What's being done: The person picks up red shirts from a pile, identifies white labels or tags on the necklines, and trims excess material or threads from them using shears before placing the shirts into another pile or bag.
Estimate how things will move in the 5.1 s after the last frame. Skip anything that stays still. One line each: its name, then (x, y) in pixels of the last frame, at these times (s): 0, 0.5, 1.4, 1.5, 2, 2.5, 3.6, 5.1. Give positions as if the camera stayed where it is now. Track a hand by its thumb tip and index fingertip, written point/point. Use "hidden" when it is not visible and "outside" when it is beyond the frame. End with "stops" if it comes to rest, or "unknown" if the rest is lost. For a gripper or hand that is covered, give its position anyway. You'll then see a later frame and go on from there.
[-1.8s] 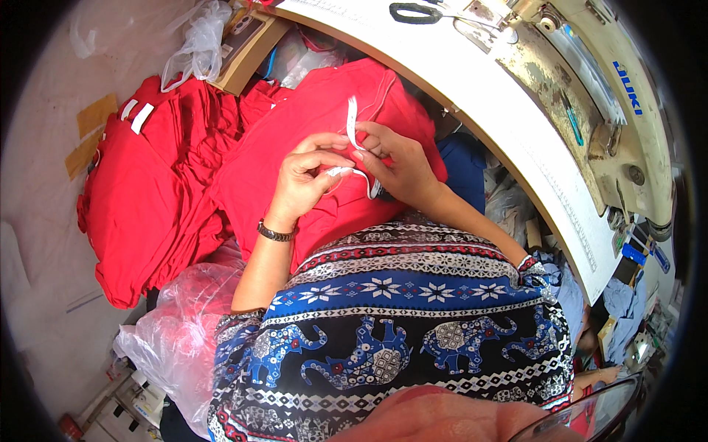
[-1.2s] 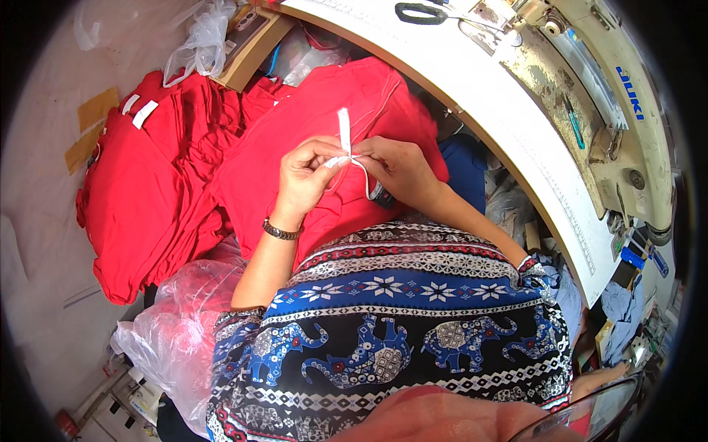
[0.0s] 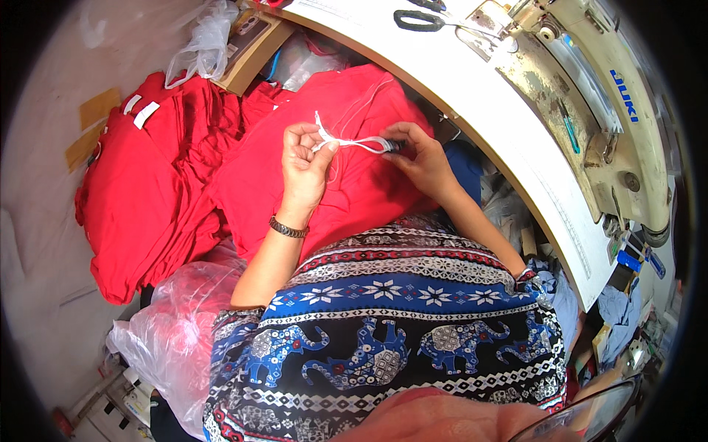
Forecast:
black-handled shears: (442, 19) (442, 19) (442, 19) (442, 19) (442, 19) (383, 33) (307, 181) outside
stack of red shirts: (330, 155) (323, 155) (320, 160) (320, 161) (336, 168) (333, 165) (322, 163) (336, 163)
left hand: (333, 145)/(316, 128) (344, 154)/(327, 140) (339, 144)/(328, 122) (339, 144)/(328, 123) (390, 37)/(383, 20) (358, 39)/(358, 32) (291, 209)/(291, 190) (303, 44)/(295, 28)
right hand: (382, 156)/(387, 129) (334, 172)/(346, 144) (349, 154)/(348, 153) (348, 153)/(345, 151) (351, 149)/(346, 150) (357, 145)/(347, 144) (350, 154)/(341, 155) (377, 167)/(380, 170)

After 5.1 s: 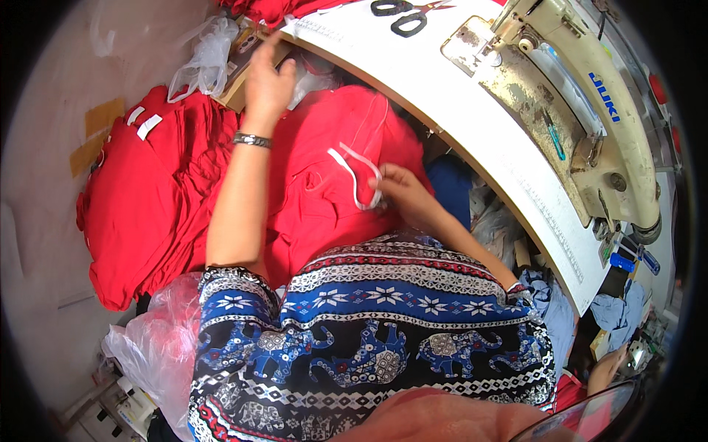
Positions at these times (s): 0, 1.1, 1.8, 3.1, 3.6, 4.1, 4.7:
stack of red shirts: (332, 177) (317, 172) (320, 167) (239, 121) outside outside outside
left hand: (304, 61)/(297, 46) (258, 234)/(242, 226) (260, 233)/(272, 239) (75, 275)/(75, 226) unknown
right hand: (371, 181)/(374, 184) (391, 170)/(386, 171) (394, 162)/(380, 169) (447, 99)/(397, 86) unknown

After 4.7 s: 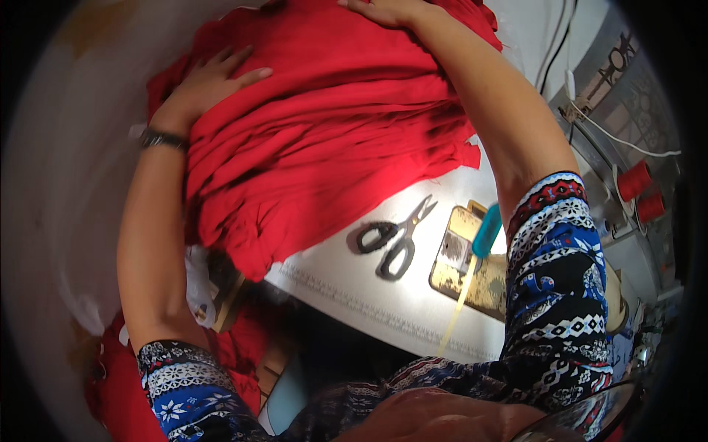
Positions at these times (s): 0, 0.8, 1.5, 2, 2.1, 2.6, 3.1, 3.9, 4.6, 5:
stack of red shirts: (326, 77) (321, 139) (321, 139) (321, 139) (321, 139) (317, 138) (313, 137) (318, 124) (356, 98) (356, 98)
translucent plastic sheet: (94, 188) outside outside (145, 23) (96, 192) stops
left hand: (259, 79)/(238, 47) outside (164, 29)/(163, 10) (52, 154)/(32, 130) (87, 153)/(57, 120) (284, 237)/(243, 157) (280, 222)/(287, 175) (340, 270)/(345, 243) (430, 67)/(414, 42) (383, 255)/(392, 229)
right hand: (333, 8)/outside outside outside (483, 1)/outside (447, 27)/outside (413, 123)/(385, 48) (418, 148)/(372, 88) (438, 145)/(425, 77) (588, 142)/(568, 115) (563, 436)/(523, 424)

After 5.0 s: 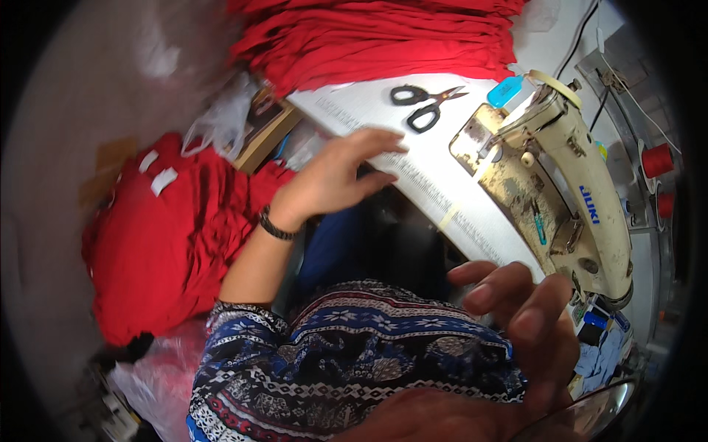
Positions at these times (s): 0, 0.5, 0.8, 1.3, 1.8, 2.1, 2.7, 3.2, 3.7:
red shirt with white neck tape: (149, 243) (149, 243) (149, 243) (149, 243) (149, 243) (149, 243) (149, 243) (139, 271) (359, 235)
left hand: (390, 178)/(402, 151) outside outside outside/(211, 437) outside/(194, 433) outside (205, 241)/(188, 214) (165, 232)/(173, 228) (293, 241)/(326, 185)
right hand: (531, 438)/(493, 407) outside outside outside outside outside (386, 219)/(385, 194) (418, 176)/(417, 169) (347, 239)/(345, 214)

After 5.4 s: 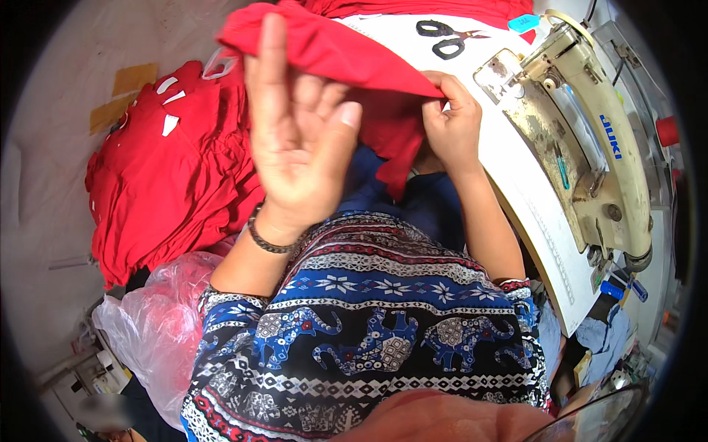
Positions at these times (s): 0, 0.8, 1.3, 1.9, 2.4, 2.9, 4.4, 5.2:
red shirt with white neck tape: (360, 77) (342, 187) (348, 192) (344, 179) (349, 186) (345, 178) (354, 180) (343, 177)
left hand: (353, 112)/(280, 27) (262, 251)/(262, 240) (317, 151)/(322, 140) (362, 200)/(352, 194) (334, 182)/(326, 174) (353, 189)/(351, 176) (364, 188)/(363, 187) (361, 186)/(364, 183)
right hand: (423, 99)/(415, 80) (421, 207)/(416, 191) (434, 226)/(423, 216) (370, 192)/(363, 182) (372, 190)/(374, 187) (372, 190)/(377, 189) (394, 166)/(393, 171) (371, 183)/(369, 173)

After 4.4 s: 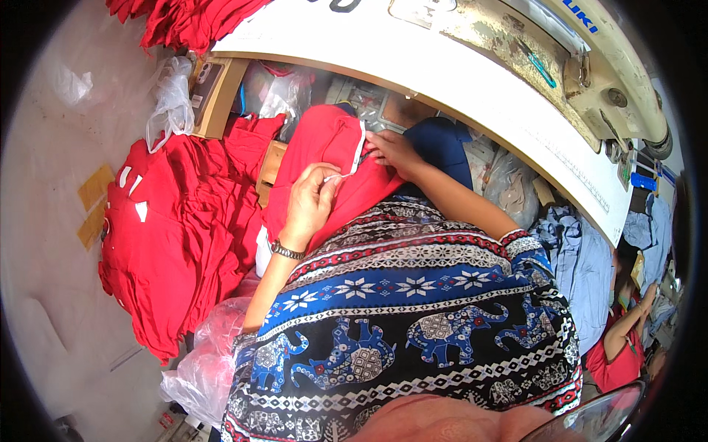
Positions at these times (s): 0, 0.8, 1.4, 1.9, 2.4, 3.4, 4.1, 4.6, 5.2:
red shirt with white neck tape: (330, 171) (311, 178) (316, 174) (319, 172) (318, 175) (320, 176) (322, 175) (321, 174) (326, 187)
left hand: (336, 179)/(335, 178) (330, 180)/(332, 175) (335, 182)/(334, 174) (319, 175)/(316, 172) (304, 160)/(294, 163) (346, 161)/(328, 144) (344, 157)/(328, 143) (342, 154)/(328, 139) (318, 62)/(301, 51)
right hand: (365, 137)/(368, 143) (341, 171)/(335, 162) (342, 175)/(335, 165) (344, 178)/(333, 170) (343, 187)/(347, 178) (334, 176)/(327, 140) (348, 167)/(341, 159) (352, 161)/(351, 162) (354, 157)/(350, 161)

